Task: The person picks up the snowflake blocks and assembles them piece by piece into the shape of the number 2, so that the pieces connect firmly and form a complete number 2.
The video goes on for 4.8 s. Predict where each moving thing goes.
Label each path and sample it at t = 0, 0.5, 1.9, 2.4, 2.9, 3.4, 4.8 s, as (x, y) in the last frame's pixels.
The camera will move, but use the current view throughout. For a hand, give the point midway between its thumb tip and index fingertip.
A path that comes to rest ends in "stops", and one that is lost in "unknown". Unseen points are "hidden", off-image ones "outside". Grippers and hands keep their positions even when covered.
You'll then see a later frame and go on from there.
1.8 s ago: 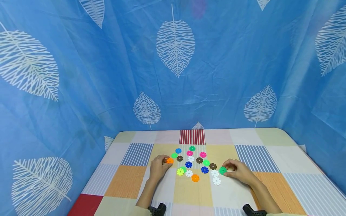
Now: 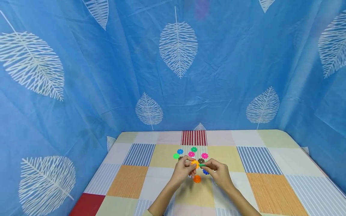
orange snowflake block: (195, 163) (196, 164) (194, 164) (194, 164) (195, 164) (197, 172) (192, 177)
dark green snowflake block: (202, 165) (203, 167) (200, 164) (200, 164) (200, 165) (200, 167) (194, 172)
brown snowflake block: hidden hidden (208, 161) (206, 163) (205, 163) (203, 162) (197, 167)
right hand: (205, 168) (204, 168) (210, 162) (208, 164) (207, 165) (209, 162) (206, 167)

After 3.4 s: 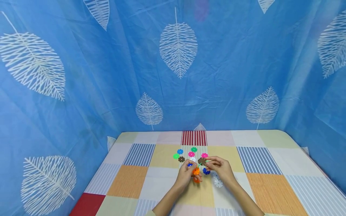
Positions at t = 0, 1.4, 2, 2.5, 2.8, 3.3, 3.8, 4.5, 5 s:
orange snowflake block: (196, 172) (191, 177) (192, 177) (192, 178) (190, 175) (189, 177) (188, 178) stops
dark green snowflake block: (200, 167) (194, 171) (194, 171) (194, 172) (192, 170) (189, 170) (189, 171) stops
brown snowflake block: (202, 161) (196, 166) (196, 167) (197, 168) (194, 166) (189, 165) (191, 167) stops
dark blue snowflake block: (207, 171) (204, 166) (203, 167) (202, 169) (199, 164) (194, 162) (196, 165) stops
orange snowflake block: (197, 179) (197, 179) (197, 179) (197, 179) (197, 179) (198, 177) (204, 164) (202, 165) (201, 164)
left hand: (198, 165) (197, 165) (198, 167) (198, 168) (196, 164) (190, 165) (192, 166) stops
right hand: (208, 161) (206, 167) (205, 169) (205, 171) (203, 166) (199, 178) (207, 164) (206, 166) (205, 164)

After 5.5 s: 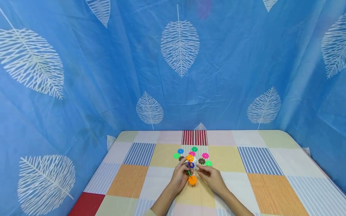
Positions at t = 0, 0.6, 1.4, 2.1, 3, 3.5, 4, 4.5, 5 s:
orange snowflake block: (192, 181) (187, 180) (186, 184) (184, 186) (185, 187) (193, 188) (197, 189) (194, 191) (192, 192)
dark green snowflake block: (189, 174) (184, 174) (185, 177) hidden (186, 180) (190, 182) (191, 183) stops
brown snowflake block: (189, 170) (184, 170) (187, 174) hidden hidden (188, 177) (188, 178) hidden hidden
dark blue snowflake block: (190, 165) (184, 163) (190, 167) (189, 169) (191, 170) (189, 171) (189, 172) stops
orange snowflake block: (190, 158) (185, 158) (192, 163) (193, 166) (194, 167) (192, 166) (191, 168) (192, 169) (193, 171)
white snowflake block: hidden (193, 175) (201, 164) (199, 167) (200, 166) (193, 161) (192, 163) (194, 164) (196, 166)
white snowflake block: (214, 177) (214, 177) (214, 177) (214, 177) (214, 177) (214, 177) (215, 174) (206, 164) (201, 165)
left hand: (190, 163) (185, 159) (192, 164) (193, 168) (196, 166) (194, 163) (194, 162) (196, 166) (198, 167)
right hand: (199, 170) (193, 177) (203, 165) (201, 169) (203, 167) (215, 169) (215, 174) (209, 163) (205, 163)

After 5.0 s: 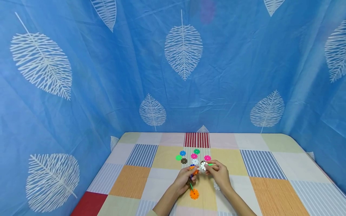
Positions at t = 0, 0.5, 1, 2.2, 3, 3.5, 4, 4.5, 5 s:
brown snowflake block: hidden hidden hidden (189, 182) (189, 187) stops
white snowflake block: (203, 167) (202, 167) (200, 164) (194, 161) (197, 166) stops
white snowflake block: (217, 187) (217, 187) (217, 187) (214, 175) (203, 165) (203, 169) (199, 164) stops
left hand: (200, 169) (200, 170) (198, 167) (193, 163) (196, 167) (197, 170) (196, 165) stops
right hand: (207, 165) (205, 167) (208, 167) (215, 174) (206, 167) (206, 171) (211, 162) (212, 165) (211, 166)

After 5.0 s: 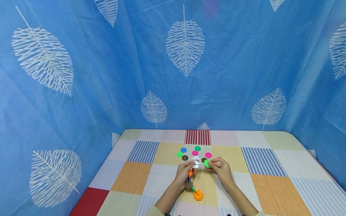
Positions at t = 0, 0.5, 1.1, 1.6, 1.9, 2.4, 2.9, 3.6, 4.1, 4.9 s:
orange snowflake block: (198, 195) (199, 195) (200, 193) (211, 195) (211, 195) (211, 195) (209, 195) (206, 193) stops
dark green snowflake block: (193, 190) (193, 189) (195, 189) (205, 195) (204, 195) (204, 195) (203, 196) (199, 193) stops
brown snowflake block: (188, 186) (189, 186) (190, 186) (199, 196) (198, 196) (199, 196) (197, 196) (193, 194) stops
dark blue snowflake block: (189, 179) (188, 180) (189, 179) (194, 192) (194, 191) (194, 190) (192, 190) stops
orange snowflake block: (191, 173) (190, 174) (189, 172) (189, 186) (189, 186) (189, 186) (188, 185) (184, 184) stops
white snowflake block: (193, 169) (193, 169) (191, 167) (189, 180) (189, 180) (189, 179) (188, 179) stops
white snowflake block: (196, 164) (196, 164) (194, 162) (190, 174) (189, 174) (189, 173) (189, 173) stops
white snowflake block: (200, 163) (200, 164) (198, 161) (193, 169) (192, 169) (192, 168) (192, 168) (188, 167) stops
light green snowflake block: (207, 163) (205, 164) (203, 159) (197, 165) (195, 164) (195, 164) (195, 165) (191, 163) stops
brown snowflake block: (204, 160) (204, 160) (204, 160) (204, 160) (204, 160) (204, 162) (201, 164) (197, 162) stops
dark blue snowflake block: (194, 164) (194, 164) (194, 164) (194, 164) (194, 164) (194, 164) (194, 164) (194, 164) (195, 166) (202, 163)
left hand: (197, 162) (198, 163) (196, 161) (196, 164) (196, 164) (195, 164) (195, 164) (191, 163) stops
right hand: (211, 163) (209, 165) (207, 161) (201, 165) (205, 162) (207, 163) (203, 165) (198, 164) (195, 166) (205, 164)

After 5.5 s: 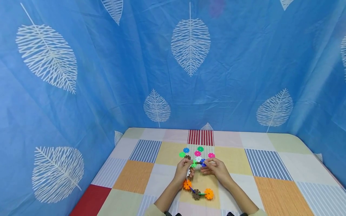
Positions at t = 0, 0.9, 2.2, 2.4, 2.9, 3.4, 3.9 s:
orange snowflake block: (209, 194) (208, 193) (208, 193) (205, 193) (194, 185) (194, 185) (196, 189)
dark green snowflake block: (202, 194) (201, 193) (200, 194) (198, 194) (187, 187) (187, 187) (189, 189)
brown snowflake block: (196, 194) (195, 193) (195, 194) (192, 194) (182, 187) (182, 187) (184, 189)
dark blue snowflake block: (192, 190) (191, 189) (190, 190) (188, 189) (178, 184) stops
orange snowflake block: (187, 185) (186, 185) (186, 185) (184, 184) (173, 178) (173, 178) (176, 180)
white snowflake block: (187, 179) (186, 178) (186, 179) (184, 178) (173, 172) (173, 172) (175, 174)
white snowflake block: (188, 173) (188, 172) (188, 173) (185, 172) (174, 167) (175, 167) (177, 169)
white snowflake block: (191, 168) (190, 167) (190, 168) (188, 167) (176, 162) (176, 162) (179, 164)
light green snowflake block: (194, 164) (193, 163) (194, 164) (191, 163) (179, 158) (180, 159) (182, 160)
brown snowflake block: (198, 163) (197, 162) (198, 164) (196, 163) (184, 157) (184, 157) (187, 159)
dark blue snowflake block: (203, 163) (202, 162) (203, 164) (201, 163) (188, 157) (189, 157) (192, 159)
pink snowflake block: (211, 155) (212, 159) (209, 164) (207, 163) (194, 156) (195, 156) (198, 159)
yellow-green snowflake block: hidden hidden hidden hidden (186, 171) (190, 169) (214, 159)
left hand: (194, 163) (192, 163) (193, 164) (191, 163) (179, 159) (179, 159) (182, 160)
right hand: (206, 163) (213, 159) (210, 166) (208, 164) (192, 169) (190, 171) (214, 159)

